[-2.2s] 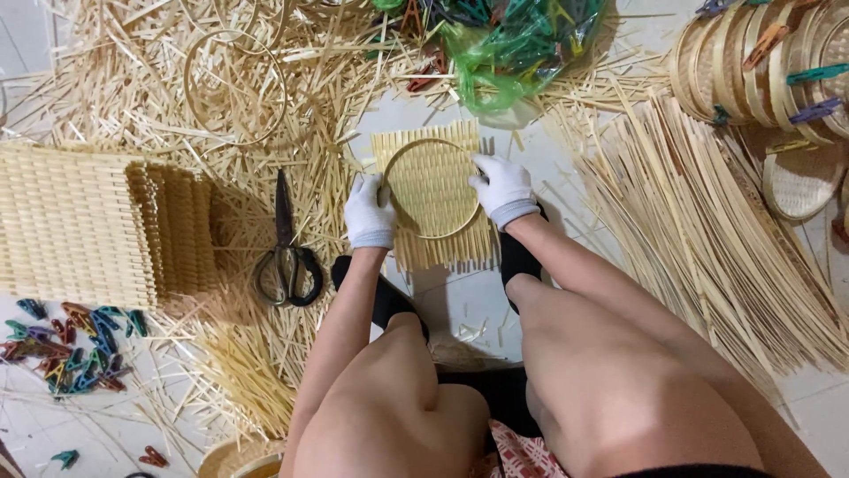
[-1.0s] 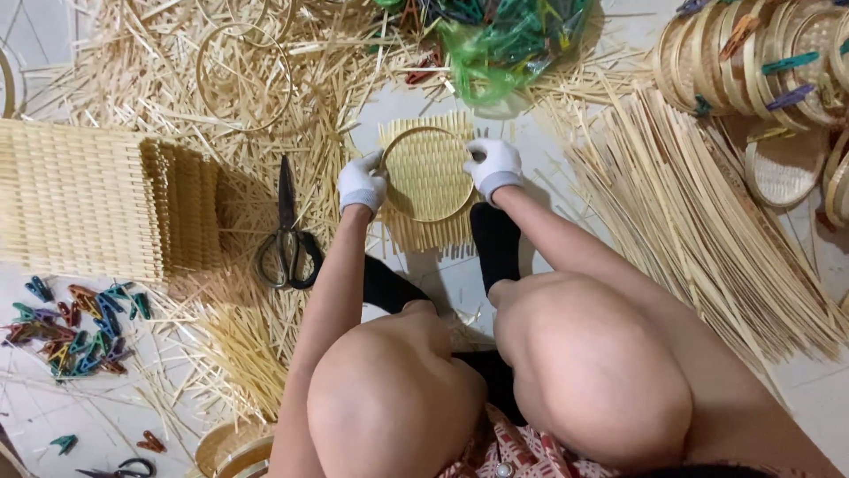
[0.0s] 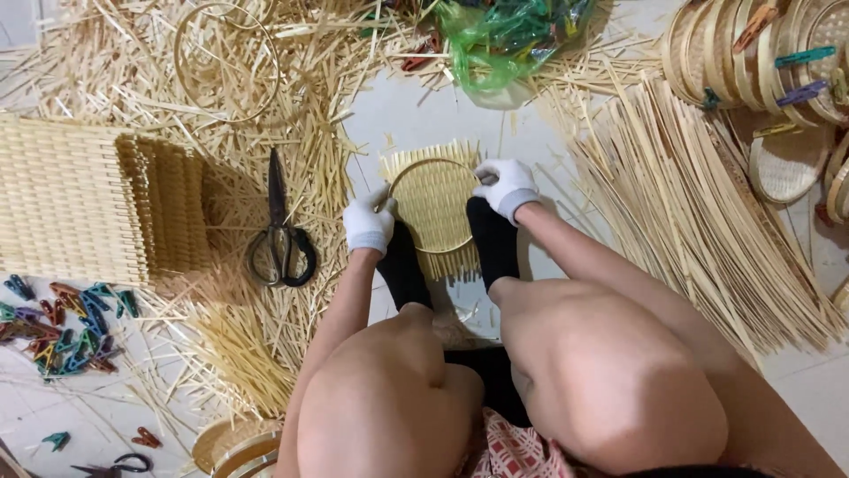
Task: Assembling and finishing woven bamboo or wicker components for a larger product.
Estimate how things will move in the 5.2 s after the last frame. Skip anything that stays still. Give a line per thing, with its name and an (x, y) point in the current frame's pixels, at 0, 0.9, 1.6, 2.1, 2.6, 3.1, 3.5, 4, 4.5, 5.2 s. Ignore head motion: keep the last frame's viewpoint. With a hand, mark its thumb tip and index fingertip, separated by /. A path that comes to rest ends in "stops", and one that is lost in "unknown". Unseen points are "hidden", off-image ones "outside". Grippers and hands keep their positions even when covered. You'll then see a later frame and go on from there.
left hand: (392, 201)/(385, 185) (403, 183)/(413, 163) (405, 173)/(409, 167) (407, 162)/(412, 158) (386, 182)/(387, 172) (387, 179)/(390, 181) (439, 264)/(431, 260) (428, 242)/(434, 252) (410, 172)/(401, 173) (410, 177)/(409, 165)
right hand: (474, 191)/(477, 175) (440, 173)/(436, 163) (419, 159)/(428, 163) (417, 148)/(421, 159) (395, 165)/(404, 168) (394, 159)/(408, 170) (367, 198)/(375, 187) (366, 171)/(391, 181) (477, 177)/(481, 178) (436, 169)/(424, 163)

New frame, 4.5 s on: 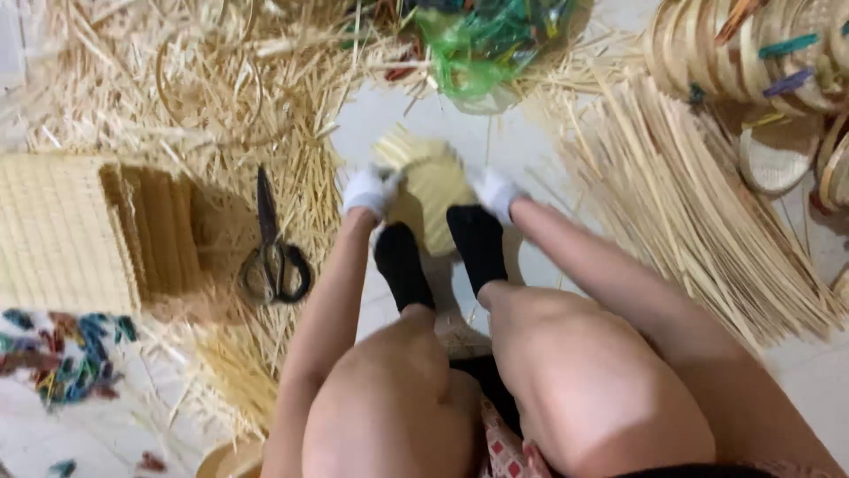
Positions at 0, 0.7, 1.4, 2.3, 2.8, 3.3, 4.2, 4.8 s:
woven bamboo mat: (432, 194) (431, 221) (435, 224) (434, 212) (434, 212) (441, 202) (438, 179) (426, 219)
thin bamboo hoop: (435, 204) (434, 220) (436, 219) (434, 212) (434, 212) (441, 202) (438, 180) (426, 220)
round wooden mold with block handle: hidden hidden hidden hidden hidden hidden (439, 175) (430, 209)
left hand: (402, 174)/(394, 176) (402, 179)/(401, 167) (403, 172)/(403, 174) (358, 200)/(343, 182) (194, 385)/(186, 353) (434, 241)/(432, 234) (424, 213)/(421, 201) (404, 258)/(382, 237)
right hand: (469, 177)/(474, 178) (428, 170)/(416, 165) (407, 162)/(414, 166) (450, 147)/(440, 132) (839, 67)/(813, 56) (710, 239)/(703, 214) (456, 200)/(459, 180) (454, 239)/(453, 223)

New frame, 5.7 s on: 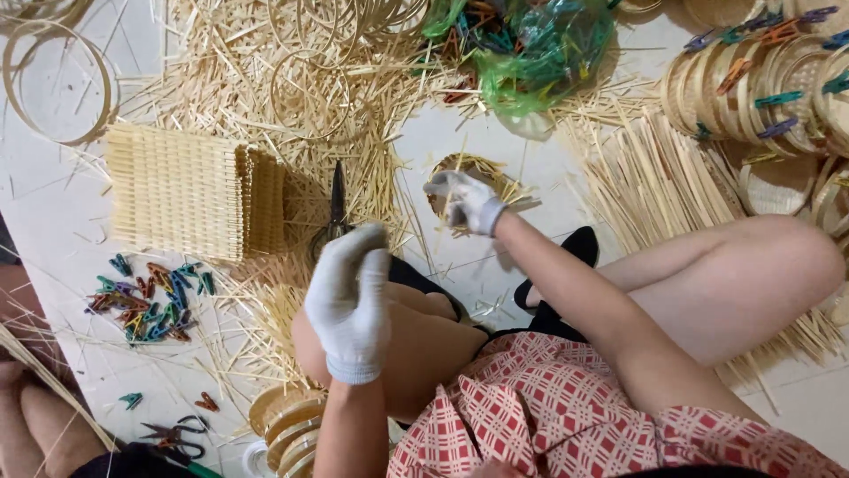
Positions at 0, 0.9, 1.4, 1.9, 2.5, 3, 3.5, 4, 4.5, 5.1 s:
woven bamboo mat: (471, 191) (447, 171) (451, 183) (470, 187) (468, 182) (466, 181) (457, 180) (482, 204) (484, 210) (499, 140)
thin bamboo hoop: (468, 194) (445, 171) (450, 183) (468, 188) (467, 182) (464, 181) (457, 183) (482, 205) (484, 212) (507, 144)
round wooden mold with block handle: (466, 195) (442, 168) (447, 181) (464, 187) (466, 181) (463, 180) (457, 182) (477, 193) (476, 204) (471, 149)
large black scissors: (336, 219) (336, 219) (336, 219) (336, 219) (348, 221) (294, 252) (194, 309) (428, 230) (458, 242) (450, 221)
left hand: (393, 256)/(387, 233) (368, 257)/(362, 236) (379, 264)/(375, 243) (359, 291)/(358, 264) (346, 246)/(333, 240) (360, 313)/(351, 316) (252, 322)/(222, 328) (430, 240)/(418, 240) (460, 255)/(443, 260) (441, 263)/(434, 261)
right hand: (447, 178)/(437, 175) (427, 179)/(438, 133) (437, 194)/(428, 151) (449, 201)/(449, 162) (513, 292)/(512, 274) (502, 208)/(490, 197) (491, 187)/(488, 189) (500, 203)/(490, 179) (502, 211)/(480, 187) (511, 107)/(489, 117)

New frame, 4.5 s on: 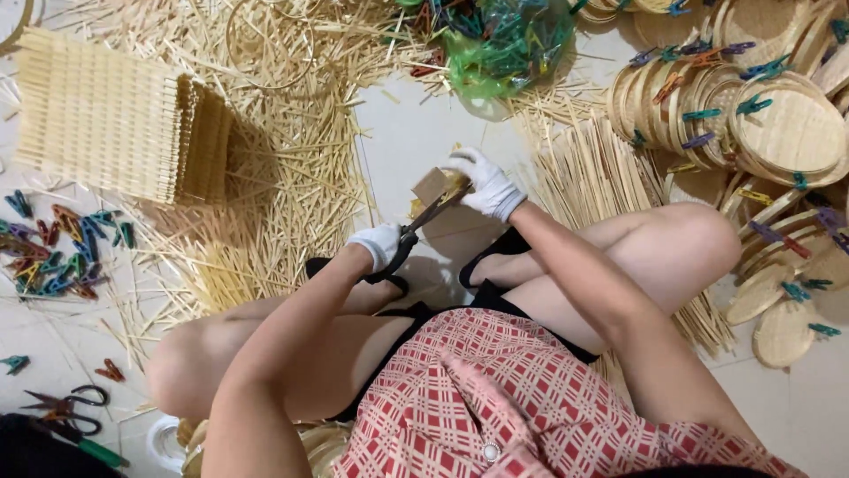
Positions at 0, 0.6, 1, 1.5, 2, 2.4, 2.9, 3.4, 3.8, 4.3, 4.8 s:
woven bamboo mat: (443, 197) (463, 129) (452, 119) (460, 129) (454, 134) (437, 145) (462, 137) (448, 149) (468, 123) (472, 137) (467, 139)
thin bamboo hoop: (443, 199) (470, 133) (458, 125) (466, 132) (460, 138) (443, 148) (468, 140) (453, 153) (473, 130) (476, 140) (471, 142)
round wooden mold with block handle: (435, 190) (434, 134) (426, 132) (433, 143) (434, 152) (425, 139) (443, 135) (435, 146) (444, 129) (448, 138) (448, 140)
large black scissors: (414, 227) (409, 204) (394, 219) (415, 220) (419, 219) (416, 216) (424, 215) (421, 213) (422, 214) (422, 217) (427, 219)
left hand: (416, 239)/(398, 245) (399, 244)/(391, 242) (383, 242)/(376, 233) (403, 251)/(395, 237) (410, 253)/(404, 246) (410, 251)/(406, 245) (413, 242)/(404, 234) (414, 255)/(405, 240) (411, 244)/(404, 241) (416, 235)/(402, 227) (414, 255)/(405, 244)
right hand: (461, 200)/(441, 172) (479, 96)/(455, 103) (467, 71)/(435, 73) (474, 75)/(458, 85) (473, 74)/(469, 96) (449, 85)/(448, 96) (494, 76)/(485, 91) (468, 89)/(456, 107) (511, 73)/(495, 53) (490, 79)/(480, 88) (491, 85)/(474, 93)

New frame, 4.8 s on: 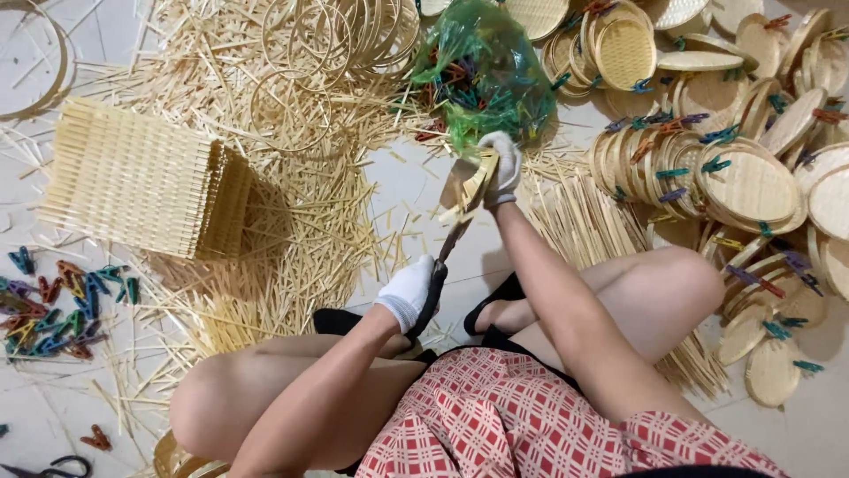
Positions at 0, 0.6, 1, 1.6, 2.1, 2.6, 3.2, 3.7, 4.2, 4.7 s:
woven bamboo mat: (476, 185) (475, 183) (468, 186) (474, 194) (486, 181) (490, 178) (494, 185) (509, 206) (481, 236) (467, 226)
thin bamboo hoop: (480, 187) (478, 185) (470, 190) (476, 196) (486, 184) (489, 184) (493, 189) (507, 204) (478, 234) (467, 234)
round wooden mold with block handle: (460, 186) (456, 188) (452, 190) (459, 193) (467, 184) (470, 179) (477, 181) (499, 198) (469, 228) (467, 249)
large black scissors: (446, 254) (440, 256) (441, 253) (442, 257) (446, 256) (443, 254) (441, 257) (316, 239) (310, 276) (310, 276)
left hand: (439, 285)/(430, 275) (439, 272)/(426, 272) (439, 271)/(429, 276) (450, 264)/(436, 266) (454, 281)/(441, 277) (447, 276)/(435, 271) (452, 283)/(437, 278) (344, 250)/(319, 256) (430, 240)/(443, 238) (422, 240)/(421, 220)
right hand: (497, 140)/(482, 147) (492, 137)/(484, 147) (487, 141)/(477, 159) (493, 140)/(482, 157) (504, 137)/(492, 156) (500, 137)/(495, 158) (505, 144)/(499, 163) (542, 143)/(531, 165) (511, 167)/(500, 190) (498, 224)/(482, 208)

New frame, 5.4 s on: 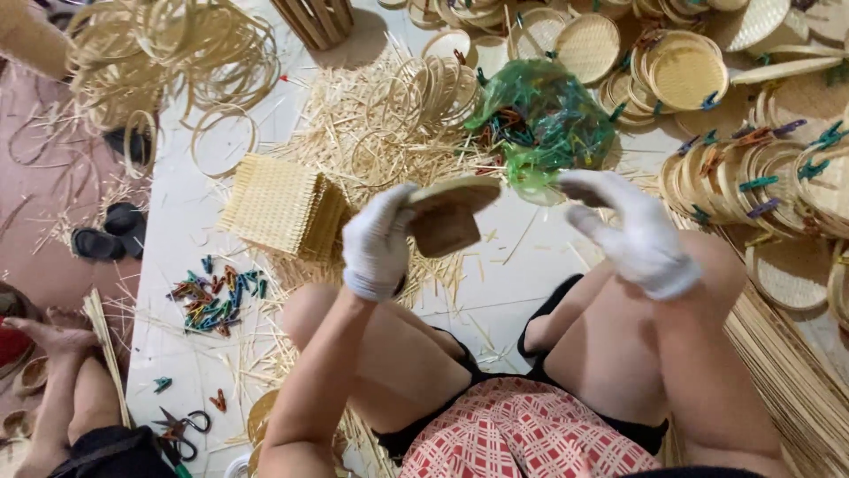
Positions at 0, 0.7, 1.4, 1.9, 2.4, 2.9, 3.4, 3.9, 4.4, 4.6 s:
woven bamboo mat: (451, 190) hidden hidden hidden hidden hidden hidden (482, 221) (481, 232) (486, 230)
thin bamboo hoop: (451, 195) (416, 160) (485, 223) (481, 221) (477, 220) (502, 242) (484, 236) (482, 221) (482, 231) (486, 230)
round wooden mold with block handle: (448, 212) (419, 167) (488, 229) (483, 233) (478, 235) (501, 256) (483, 231) (375, 215) stops
left hand: (405, 202)/(413, 186) (374, 161)/(378, 140) (473, 202)/(476, 194) (472, 193)/(476, 198) (472, 191)/(470, 202) (502, 223)/(492, 208) (488, 233)/(498, 219) (409, 199)/(408, 188) (462, 220)/(456, 225) (456, 223)/(452, 227)
right hand: (569, 211)/(563, 179) (770, 190)/(749, 185) (505, 193)/(500, 185) (491, 194)/(493, 198) (488, 194)/(486, 204) (507, 233)/(508, 236) (493, 211)/(495, 215) (484, 198)/(487, 203) (476, 205)/(480, 205) (496, 201)/(498, 206)

